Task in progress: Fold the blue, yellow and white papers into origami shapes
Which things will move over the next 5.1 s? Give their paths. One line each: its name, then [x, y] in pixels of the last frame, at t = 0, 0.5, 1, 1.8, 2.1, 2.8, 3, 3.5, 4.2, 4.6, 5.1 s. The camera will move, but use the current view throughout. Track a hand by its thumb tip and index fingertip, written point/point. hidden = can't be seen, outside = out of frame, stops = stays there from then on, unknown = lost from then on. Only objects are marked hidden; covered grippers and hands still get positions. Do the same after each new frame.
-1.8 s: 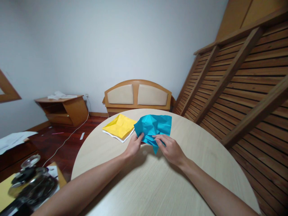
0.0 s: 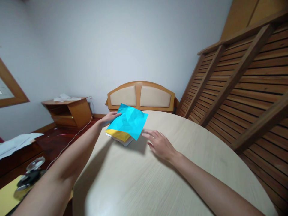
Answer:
blue paper sheet: [129, 121] [123, 121] [125, 128] [115, 125] [117, 125] [117, 125] [117, 125] [117, 125] [117, 125] [116, 124] [119, 125]
stack of yellow and white papers: [119, 136] [119, 136] [126, 139] [119, 128] [117, 126] stops
left hand: [123, 114]/[123, 117] [123, 115]/[119, 117] [130, 127]/[131, 122] [137, 125]/[136, 123] [153, 140]/[152, 135] [154, 145]/[154, 137] [154, 145]/[154, 137] [154, 145]/[154, 137] [144, 133]/[145, 130] [128, 129]/[127, 127] [129, 126]/[130, 127]
right hand: [149, 142]/[142, 136] [134, 129]/[131, 129] [132, 136]/[129, 136] [158, 144]/[156, 138] [159, 141]/[158, 135] [160, 144]/[160, 136] stops

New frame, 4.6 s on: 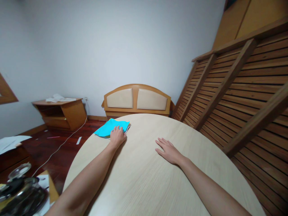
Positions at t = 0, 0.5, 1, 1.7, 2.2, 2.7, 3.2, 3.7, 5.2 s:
blue paper sheet: [112, 127] [114, 128] [145, 137] [151, 145] [161, 159] [157, 157] [157, 156] [154, 150] [153, 147]
left hand: [124, 133]/[123, 130] [125, 129]/[126, 130] [155, 152]/[153, 153] [152, 152]/[151, 141] [161, 163]/[159, 148] [152, 149]/[152, 142] [152, 147]/[151, 140] [151, 147]/[152, 140] unknown
right hand: [155, 149]/[156, 141] [156, 149]/[156, 141] [162, 138]/[159, 134] [157, 152]/[159, 150] [156, 147]/[155, 142] [151, 153]/[152, 142] [157, 148]/[160, 139] [150, 153]/[153, 141] [158, 156]/[154, 148]

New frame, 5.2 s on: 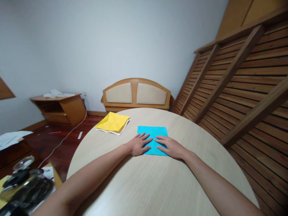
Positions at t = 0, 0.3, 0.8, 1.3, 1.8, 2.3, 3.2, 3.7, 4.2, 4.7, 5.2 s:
right hand: [157, 147]/[154, 140] [157, 148]/[155, 138] [157, 149]/[154, 140] [161, 155]/[157, 143] [162, 149]/[160, 147] [163, 142]/[162, 146] [167, 137]/[170, 142] [166, 137]/[164, 133] [163, 138]/[160, 134] [154, 147]/[154, 138] [154, 150]/[152, 139]

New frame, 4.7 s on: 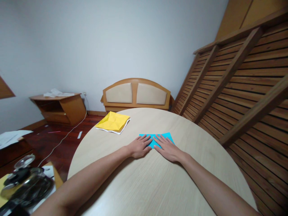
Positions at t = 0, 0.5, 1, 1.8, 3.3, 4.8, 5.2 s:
blue paper sheet: [154, 140] [153, 143] [154, 141] [153, 139] [152, 141] [153, 134] [151, 136]
left hand: [152, 148]/[153, 140] [152, 150]/[155, 140] [153, 152]/[153, 140] [152, 147]/[150, 147] [146, 150]/[150, 144] [145, 138]/[145, 134] [144, 139]/[144, 130]
right hand: [154, 147]/[154, 137] [154, 149]/[152, 138] [159, 142]/[158, 134] [155, 149]/[152, 144] [160, 147]/[158, 147] [159, 140]/[160, 143] [158, 141]/[159, 141]

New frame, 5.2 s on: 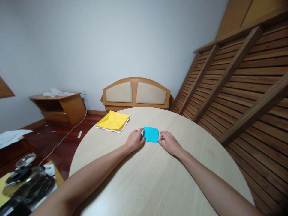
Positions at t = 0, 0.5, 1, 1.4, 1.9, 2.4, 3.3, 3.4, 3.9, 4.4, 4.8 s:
blue paper sheet: [151, 134] [152, 137] [152, 142] [153, 141] [151, 140] [154, 140] [152, 142] [153, 141] [153, 140] [152, 139] [154, 137]
left hand: [145, 137]/[144, 129] [148, 145]/[151, 138] [150, 147]/[153, 138] [150, 147]/[151, 136] [145, 137]/[147, 129] [147, 143]/[148, 134] [148, 146]/[152, 146] [151, 149]/[152, 145] [149, 150]/[153, 146] [147, 144]/[149, 144] [149, 139]/[150, 137]
right hand: [158, 140]/[160, 140] [155, 145]/[151, 143] [153, 146]/[149, 137] [157, 142]/[153, 134] [153, 147]/[150, 138] [159, 141]/[158, 135] [160, 147]/[156, 144] [160, 147]/[156, 144] [163, 147]/[157, 144] [161, 148]/[157, 144] [157, 138]/[158, 138]

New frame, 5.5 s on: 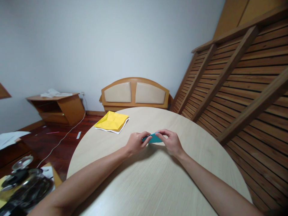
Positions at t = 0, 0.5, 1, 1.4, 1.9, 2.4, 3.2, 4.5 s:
blue paper sheet: [153, 139] [154, 141] [154, 142] [154, 144] [151, 140] [156, 149] [161, 142] [163, 136]
left hand: [151, 137]/[150, 138] [151, 137]/[151, 139] [152, 137]/[151, 141] [150, 138]/[151, 140] [146, 129]/[145, 133] [154, 137]/[153, 140] [156, 135]/[148, 139] [160, 148]/[154, 146]
right hand: [156, 133]/[155, 134] [156, 133]/[155, 135] [155, 133]/[155, 136] [155, 133]/[153, 137] [155, 133]/[155, 134] [156, 132]/[155, 135] [164, 126]/[163, 128] [170, 123]/[169, 124]

